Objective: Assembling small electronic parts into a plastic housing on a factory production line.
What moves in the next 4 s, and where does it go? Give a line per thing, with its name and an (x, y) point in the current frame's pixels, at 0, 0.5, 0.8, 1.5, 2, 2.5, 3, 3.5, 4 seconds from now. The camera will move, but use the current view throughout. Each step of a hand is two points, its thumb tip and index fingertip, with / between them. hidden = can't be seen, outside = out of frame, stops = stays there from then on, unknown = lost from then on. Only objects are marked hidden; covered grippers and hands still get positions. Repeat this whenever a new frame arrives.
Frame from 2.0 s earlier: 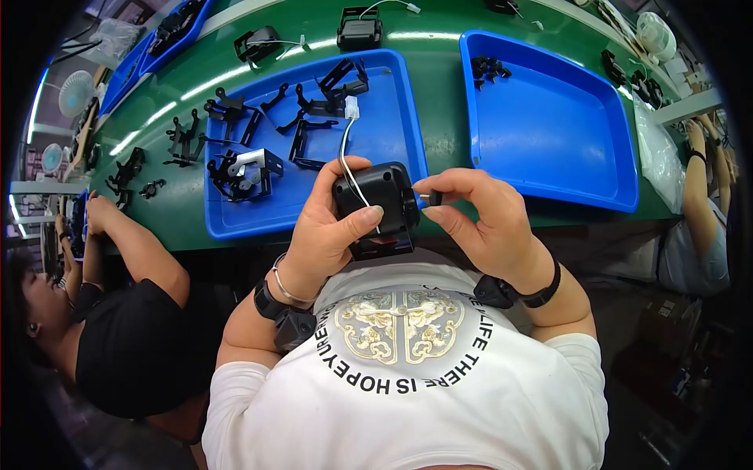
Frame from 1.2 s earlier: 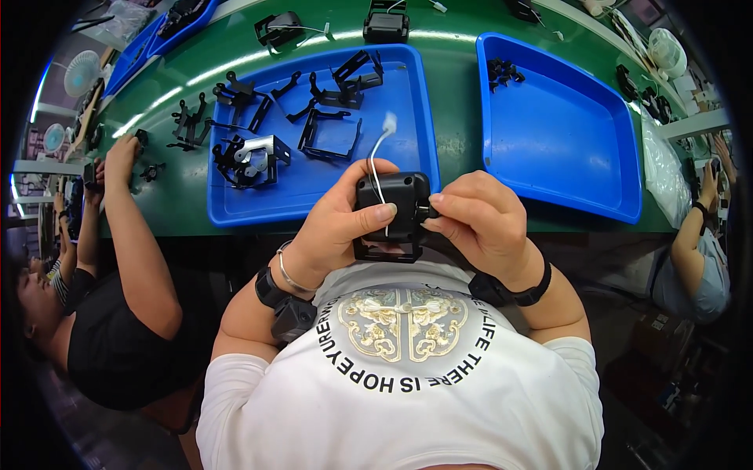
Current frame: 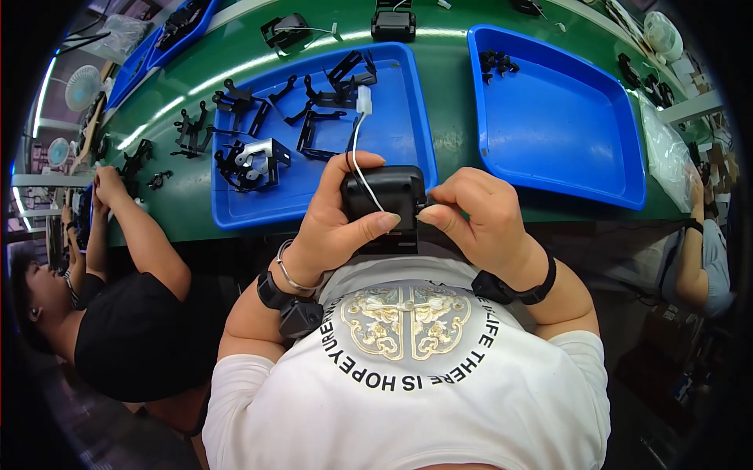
black housing with bracket and white cable: (384, 202) (379, 195) (373, 195) (364, 188) (370, 187) (343, 164) (332, 160) (328, 152) (331, 150)
black knob screw: (427, 207) (421, 192) (420, 193) (406, 185) (394, 168) (381, 151) (367, 143) (362, 135) (365, 135)
left hand: (395, 220)/(379, 162) (392, 208)/(374, 158) (387, 209)/(368, 158) (379, 200)/(355, 150) (387, 213)/(360, 153) (360, 180)/(319, 141) (348, 170)/(313, 138) (345, 166)/(309, 136) (344, 162)/(309, 135)
right hand: (421, 217)/(441, 200) (426, 188)/(431, 183) (420, 196)/(421, 186) (411, 180)/(418, 171) (413, 171)/(418, 172) (412, 215)/(387, 163) (398, 218)/(373, 160) (393, 194)/(373, 136) unknown

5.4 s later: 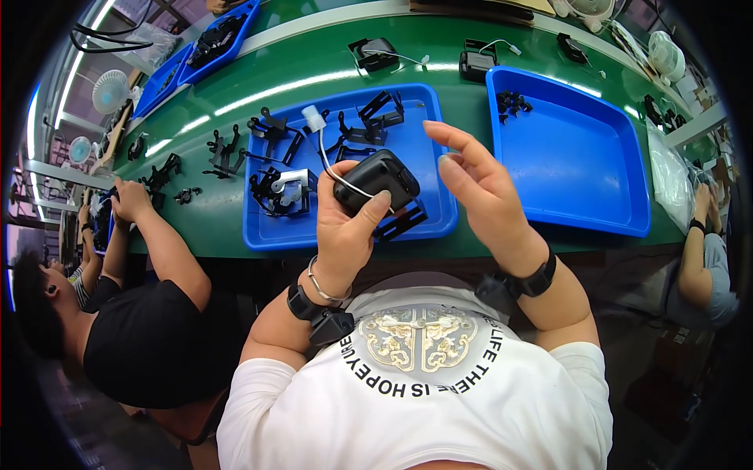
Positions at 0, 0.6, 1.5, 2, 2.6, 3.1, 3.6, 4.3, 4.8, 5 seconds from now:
black housing with bracket and white cable: (376, 187) (390, 206) (401, 221) (396, 211) (394, 211) (405, 191) (404, 201) (405, 220) (395, 212) (399, 213)
black knob screw: hidden hidden hidden hidden hidden (458, 238) (440, 219) (443, 221) (436, 213) (439, 214)
left hand: (385, 194)/(357, 165) (400, 216)/(376, 179) (407, 243)/(387, 186) (394, 242)/(395, 184) (370, 202)/(386, 180) (385, 190)/(380, 163) (389, 199)/(394, 183) (406, 218)/(399, 190) (394, 220)/(383, 185) (399, 220)/(384, 184)
right hand: (434, 183)/(419, 142) (422, 211)/(415, 177) (432, 221)/(426, 190) (470, 144)/(465, 130) (522, 116)/(523, 112) (455, 249)/(459, 230) (435, 229)/(447, 211) (437, 223)/(448, 212) (437, 222)/(444, 214) (435, 217)/(445, 211)

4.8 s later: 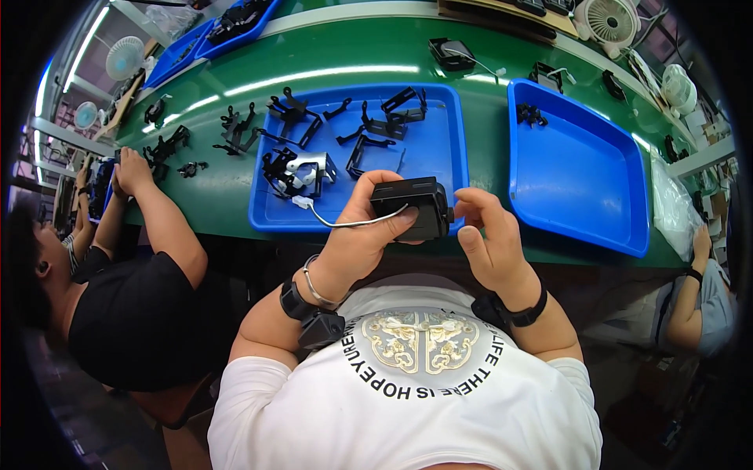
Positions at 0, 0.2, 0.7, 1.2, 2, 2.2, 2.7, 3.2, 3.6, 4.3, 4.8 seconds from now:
black housing with bracket and white cable: (411, 208) (414, 209) (417, 214) (426, 213) (415, 214) (411, 208) (425, 216) (408, 207) (407, 198) (390, 179) (396, 179)
black knob screw: (451, 214) (453, 215) hidden hidden hidden hidden hidden hidden (434, 190) (423, 169) (427, 171)
left hand: (409, 216)/(401, 180) (413, 217)/(402, 180) (421, 227)/(407, 190) (429, 226)/(413, 188) (421, 229)/(403, 193) (425, 232)/(408, 191) (425, 225)/(407, 188) (417, 227)/(401, 187) (411, 209)/(396, 177) (404, 194)/(378, 161) (410, 193)/(386, 163)
right hand: (451, 222)/(458, 215) (450, 217)/(459, 213) (451, 206)/(454, 208) (462, 203)/(451, 191) (454, 215)/(447, 203) (457, 209)/(446, 196) (458, 203)/(447, 195) (452, 205)/(446, 188) (460, 228)/(450, 184) (444, 245)/(449, 174) (433, 247)/(445, 168)

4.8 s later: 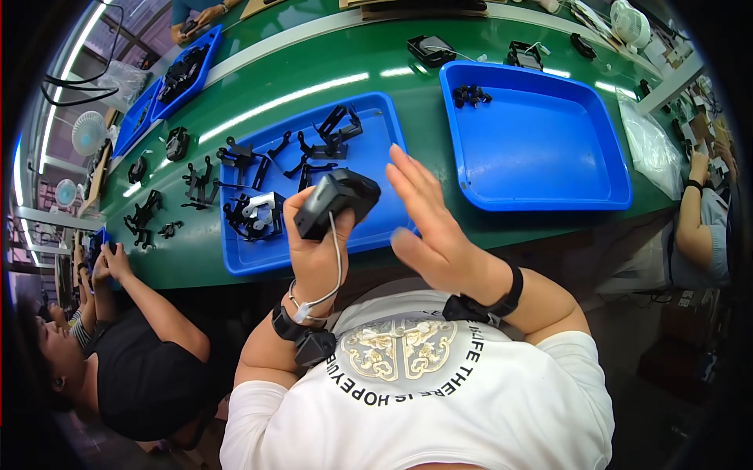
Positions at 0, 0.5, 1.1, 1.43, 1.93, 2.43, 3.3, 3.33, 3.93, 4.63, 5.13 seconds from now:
black housing with bracket and white cable: (338, 203) (347, 205) (370, 228) (367, 233) (369, 226) (347, 246) (325, 249) (323, 248) (344, 214) (370, 42) (416, 46)
left hand: (354, 213)/(324, 191) (354, 215)/(328, 193) (362, 228)/(367, 189) (347, 213)/(372, 190) (349, 208)/(375, 192) (359, 215)/(382, 200) (354, 215)/(374, 193) (352, 213)/(374, 192) (332, 202)/(364, 183) (337, 280)/(343, 244) (339, 304)/(353, 295)
right hand: (379, 263)/(375, 183) (393, 245)/(390, 173) (424, 220)/(410, 186) (427, 219)/(419, 182) (424, 216)/(413, 184) (442, 216)/(423, 180) (437, 198)/(417, 170) (435, 198)/(416, 169) (414, 190)/(397, 165) (415, 33)/(404, 39) (440, 45)/(444, 49)

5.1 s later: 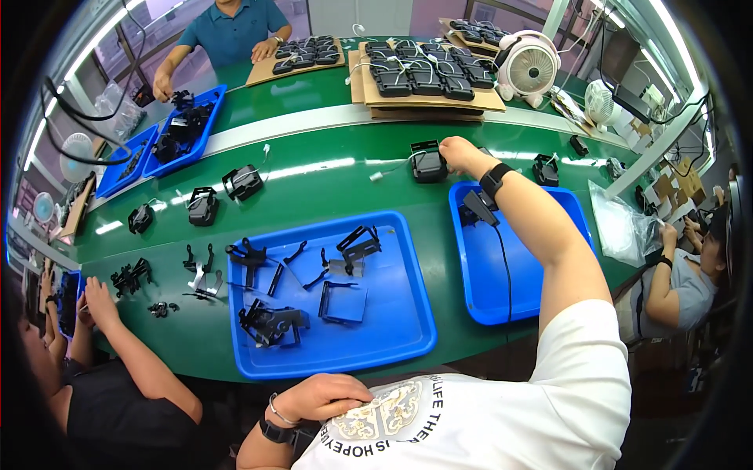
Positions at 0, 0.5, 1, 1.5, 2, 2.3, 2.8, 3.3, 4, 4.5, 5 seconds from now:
black housing with bracket and white cable: (428, 163) (447, 169) stops
black housing with white cable: (456, 86) (456, 86) (454, 83) (455, 153) (392, 378) (350, 392) (317, 399) (336, 390) (359, 383) (355, 374) (342, 354)
black U-shaped metal bracket: (341, 302) (341, 302) (341, 302) (341, 302) (341, 302) (341, 302) (366, 307) (418, 342) (400, 352) (399, 352) (366, 358)
left hand: (359, 407)/(371, 398) (357, 402)/(367, 396) (358, 398)/(368, 392) (359, 408)/(369, 393) (374, 371)/(381, 332) (325, 379)/(349, 352) (287, 386)/(314, 365) (327, 376)/(332, 345) (352, 361)/(344, 327) (343, 348)/(345, 325) (327, 347)/(324, 318)
right hand: (437, 150)/(439, 154) (455, 83)/(473, 91) (445, 78)/(459, 85) (451, 140)/(450, 133) (393, 390)/(386, 351) (364, 328)/(355, 310) (381, 310)/(379, 292) (431, 348)/(430, 317) (402, 353)/(394, 342) (402, 349)/(390, 344) (359, 366)/(358, 351)

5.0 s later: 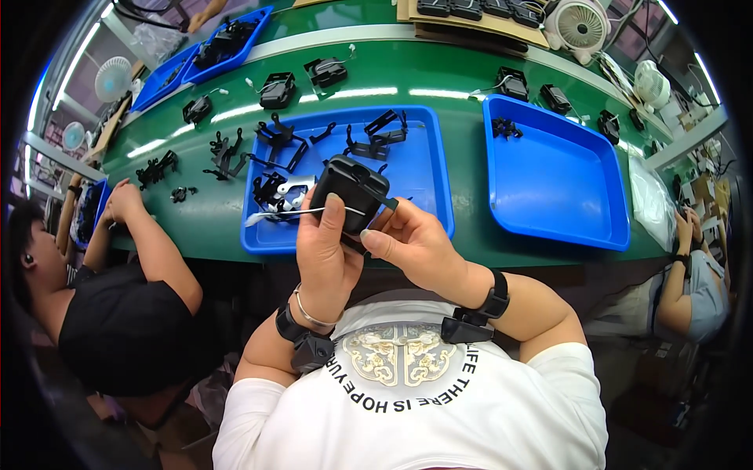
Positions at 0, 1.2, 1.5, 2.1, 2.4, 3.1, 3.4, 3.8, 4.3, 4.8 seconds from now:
black housing with white cable: (349, 196) (412, 163) (390, 156) (405, 175) (407, 177) (403, 179) (406, 184) (406, 184) (397, 201) (394, 224)
black U-shaped metal bracket: (376, 227) (417, 211) (397, 199) (407, 214) (408, 216) (409, 214) (408, 218) (407, 220) (398, 239) (400, 264)
black knob screw: hidden (516, 136) (518, 141) (449, 181) (453, 188) (449, 188) (448, 196) (445, 192) (438, 214) (436, 229)
left hand: (336, 199)/(340, 179) (391, 164)/(399, 133) (377, 161)/(380, 131) (408, 180)/(402, 151) (410, 181)/(405, 152) (412, 196)/(400, 152) (415, 201)/(403, 155) (414, 194)/(404, 156) (403, 215)/(395, 169) (403, 232)/(392, 193)
right hand: (367, 234)/(370, 222) (519, 139)/(521, 133) (515, 153)/(520, 134) (441, 202)/(453, 172) (443, 204)/(458, 178) (439, 201)/(456, 189) (441, 196)/(455, 195) (444, 192)/(454, 184) (432, 217)/(443, 213) (440, 233)/(443, 225)

